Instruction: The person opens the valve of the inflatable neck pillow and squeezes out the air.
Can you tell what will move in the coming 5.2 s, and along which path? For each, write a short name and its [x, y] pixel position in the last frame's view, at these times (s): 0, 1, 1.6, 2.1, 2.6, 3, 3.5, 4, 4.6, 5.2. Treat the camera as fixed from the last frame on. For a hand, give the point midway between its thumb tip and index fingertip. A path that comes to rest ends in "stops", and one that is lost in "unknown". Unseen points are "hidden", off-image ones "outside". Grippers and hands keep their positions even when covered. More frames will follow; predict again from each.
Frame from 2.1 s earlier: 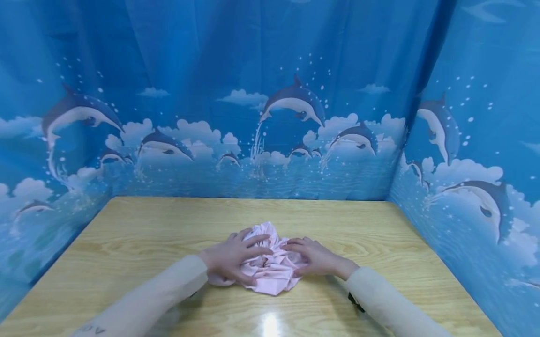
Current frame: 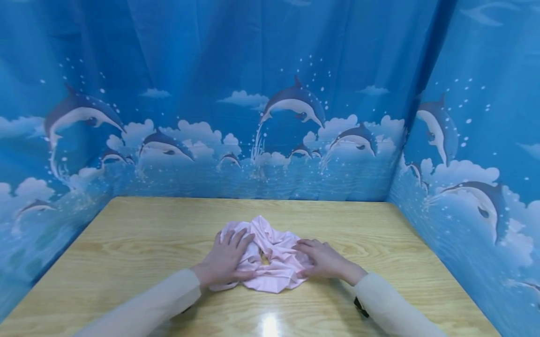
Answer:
left hand: [254, 254] [245, 249] [251, 255] [251, 256] [251, 256] [247, 253] [245, 253] [246, 256] [246, 258] [243, 264]
right hand: [294, 261] [302, 260] [297, 252] [299, 250] [310, 247] [321, 247] [320, 246] [307, 238] [312, 230] [307, 234]

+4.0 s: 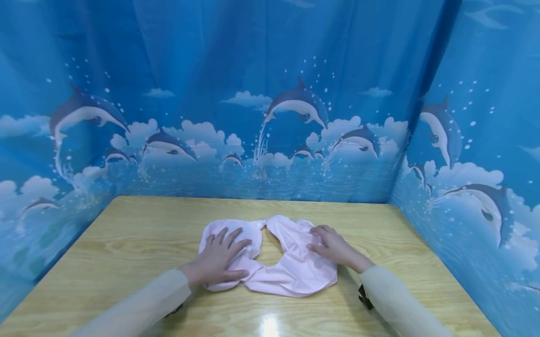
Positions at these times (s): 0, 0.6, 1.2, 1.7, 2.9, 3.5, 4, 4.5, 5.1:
left hand: [249, 257] [248, 258] [245, 264] [240, 266] [233, 262] [223, 270] [214, 284] [216, 282] [237, 255]
right hand: [309, 239] [314, 231] [309, 235] [302, 263] [304, 256] [304, 256] [305, 253] [308, 250] [301, 256]

